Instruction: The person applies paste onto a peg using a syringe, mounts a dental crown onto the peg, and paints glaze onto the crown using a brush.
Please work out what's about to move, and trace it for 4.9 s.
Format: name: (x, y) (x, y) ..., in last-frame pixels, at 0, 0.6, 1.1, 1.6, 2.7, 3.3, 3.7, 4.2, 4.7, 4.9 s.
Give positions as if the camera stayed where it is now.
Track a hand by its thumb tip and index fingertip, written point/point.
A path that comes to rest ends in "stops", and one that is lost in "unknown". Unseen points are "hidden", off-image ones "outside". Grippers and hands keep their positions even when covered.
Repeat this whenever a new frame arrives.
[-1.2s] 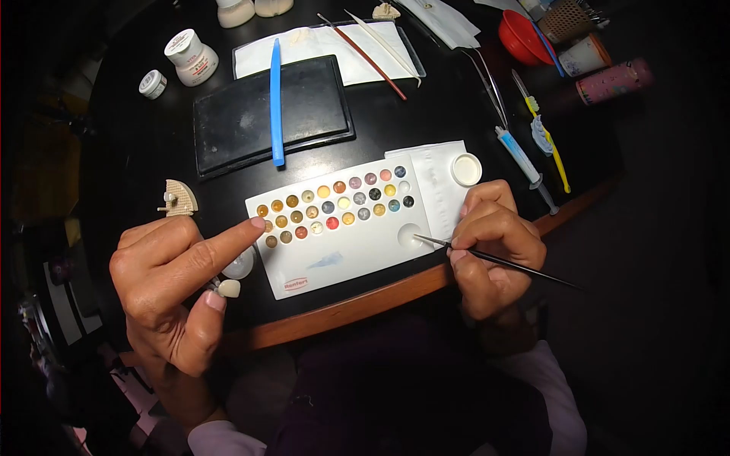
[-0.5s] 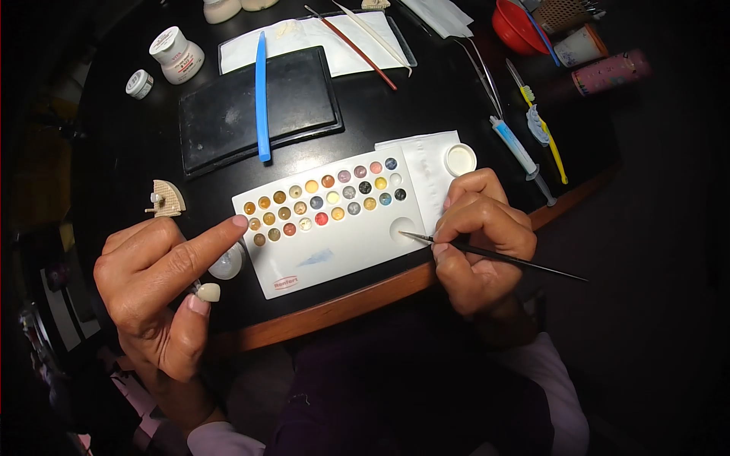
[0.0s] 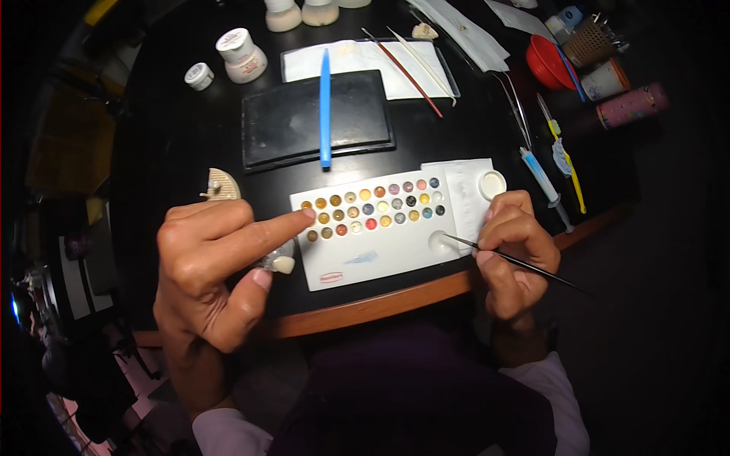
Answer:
thin black paintbrush: (513, 260) (407, 321) (414, 336) (413, 339) (411, 346) (414, 345) (413, 338) (417, 333) (413, 340) (410, 339)
ivory dental crown on a metal holder: (282, 264) (286, 257) (297, 269) (298, 272) (297, 269) (294, 265) (293, 270) (290, 268) (286, 267) (284, 265)
left hand: (265, 292)/(300, 211) (249, 302)/(301, 242) (254, 304)/(304, 236) (255, 305)/(306, 234) (253, 304)/(304, 236) (255, 304)/(300, 245) (253, 302)/(299, 247) (252, 307)/(305, 246) (250, 307)/(301, 250) (248, 308)/(297, 251)
right hand: (484, 259)/(485, 244) (352, 306)/(350, 306) (355, 307)/(350, 315) (354, 315)/(348, 318) (353, 316)/(343, 326) (353, 317)/(352, 325) (355, 309)/(357, 324) (354, 306)/(360, 317) (353, 318)/(358, 331) (356, 306)/(339, 320)

